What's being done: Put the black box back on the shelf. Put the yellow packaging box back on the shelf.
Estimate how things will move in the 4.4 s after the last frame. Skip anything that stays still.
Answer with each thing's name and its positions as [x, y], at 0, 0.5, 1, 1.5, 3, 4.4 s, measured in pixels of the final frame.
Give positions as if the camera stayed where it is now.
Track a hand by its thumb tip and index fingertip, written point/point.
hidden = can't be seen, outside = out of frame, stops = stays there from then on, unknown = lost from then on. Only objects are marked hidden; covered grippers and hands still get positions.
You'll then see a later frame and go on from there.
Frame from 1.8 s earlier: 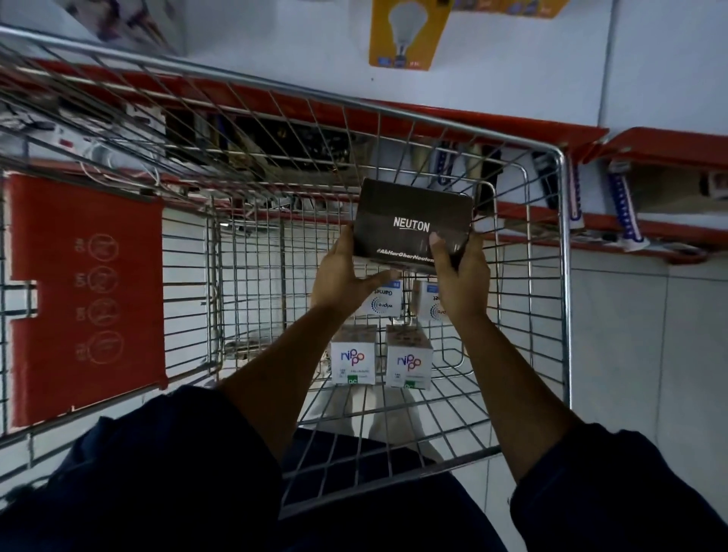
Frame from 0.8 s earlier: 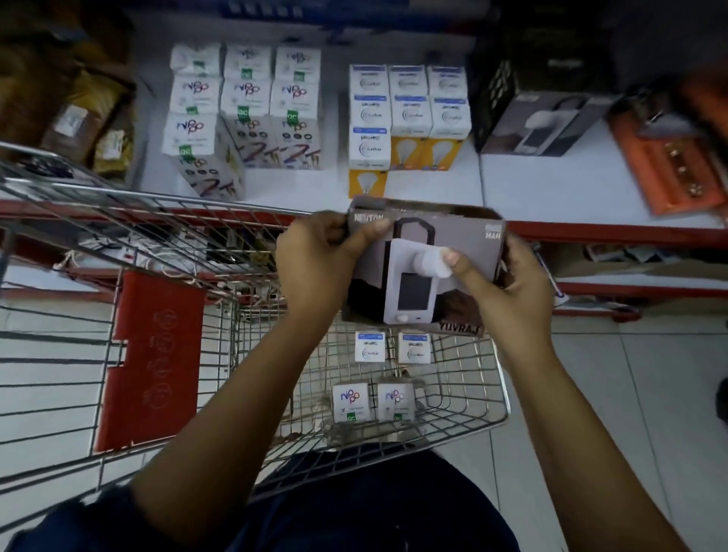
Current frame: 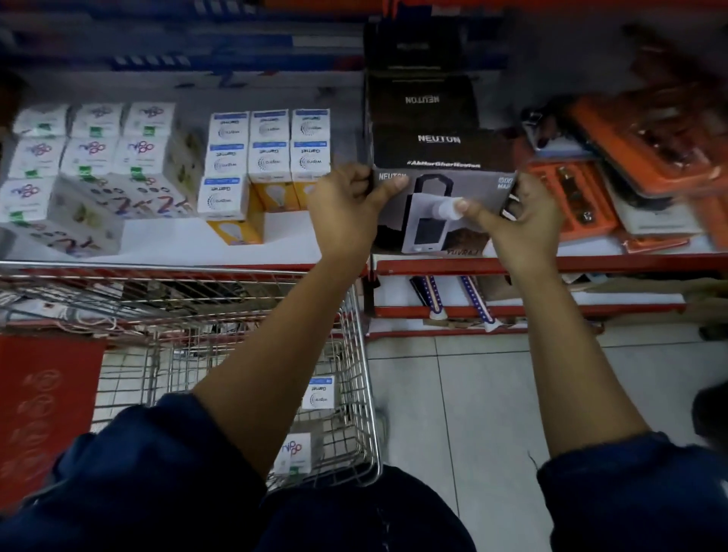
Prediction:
yellow and white light bulb box: [272, 396] [272, 396] [272, 396] [272, 396] [237, 297] [276, 218]
yellow and white light bulb box: [318, 393] [318, 393] [318, 393] hidden [305, 287] [318, 211]
left hand: [406, 179]/[386, 185] [400, 215]/[379, 202] [332, 275]/[305, 228] [258, 368]/[244, 332] [233, 294]/[236, 252] [260, 279]/[242, 225]
right hand: [459, 199]/[487, 177] [448, 217]/[484, 186] [346, 277]/[402, 229] [275, 395]/[290, 345] [283, 287]/[282, 246] [266, 293]/[293, 237]

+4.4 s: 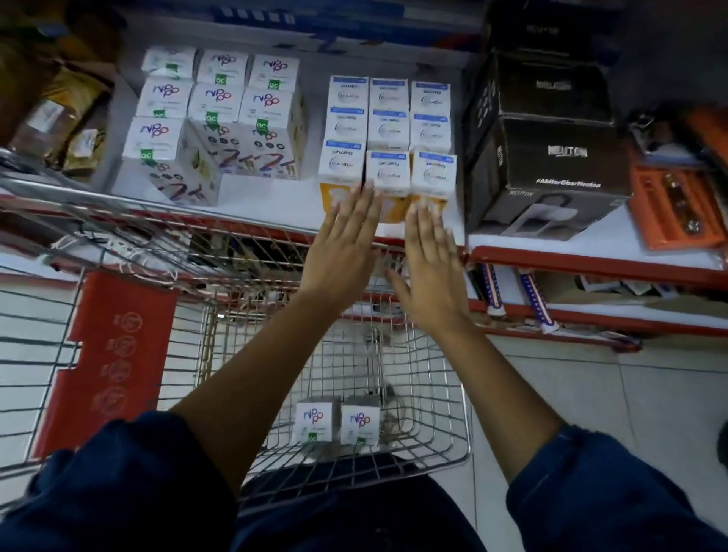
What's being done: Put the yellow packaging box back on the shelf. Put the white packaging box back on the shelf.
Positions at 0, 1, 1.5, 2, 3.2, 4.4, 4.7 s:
white Nippo box: [314, 421] [312, 431] [291, 374] [211, 258] [214, 160] stops
white Nippo box: [359, 423] [353, 432] [340, 378] [276, 264] [256, 158] [267, 161] [263, 158]
left hand: [379, 245]/[374, 188] [310, 428]/[328, 383] [284, 386]/[310, 332] [203, 260]/[233, 200] [209, 173]/[223, 120] [139, 158]/[206, 180] [155, 150]/[201, 152]
right hand: [382, 260]/[417, 207] [350, 443]/[353, 386] [324, 395]/[331, 351] [246, 256]/[265, 220] [236, 176]/[250, 120] [283, 152]/[277, 192] [279, 149]/[273, 185]

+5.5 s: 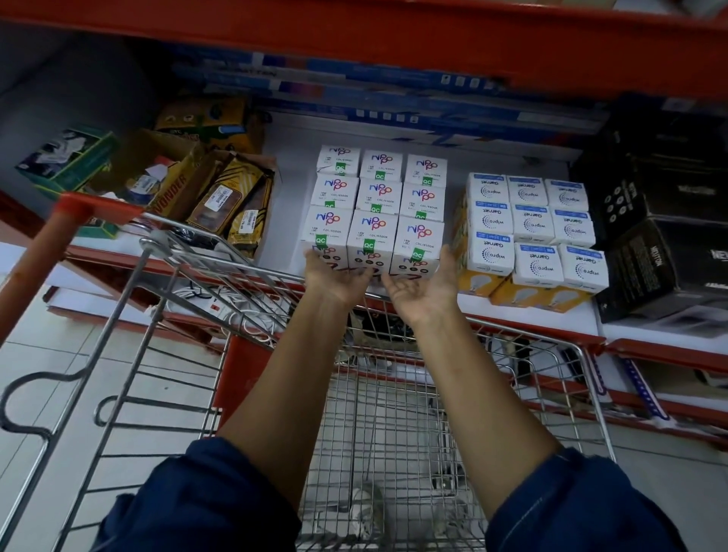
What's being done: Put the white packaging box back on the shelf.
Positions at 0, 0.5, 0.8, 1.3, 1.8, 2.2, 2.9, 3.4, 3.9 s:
yellow and white light bulb box: [577, 278] [577, 278] [577, 278] [588, 274] [589, 269] [590, 270] [590, 272] [602, 275] [602, 275]
left hand: [317, 243]/[349, 254] [345, 263]/[387, 284] [473, 280]/[499, 314] [547, 261]/[545, 276] [546, 261]/[544, 274] [479, 251]/[496, 268] [501, 251]/[520, 278] [699, 287]/[688, 303] [704, 282]/[716, 294]
right hand: [440, 240]/[406, 258] [478, 259]/[437, 287] [594, 293]/[546, 316] [596, 267]/[587, 279] [590, 263]/[584, 275] [592, 261]/[585, 275] [605, 264]/[568, 280] outside outside

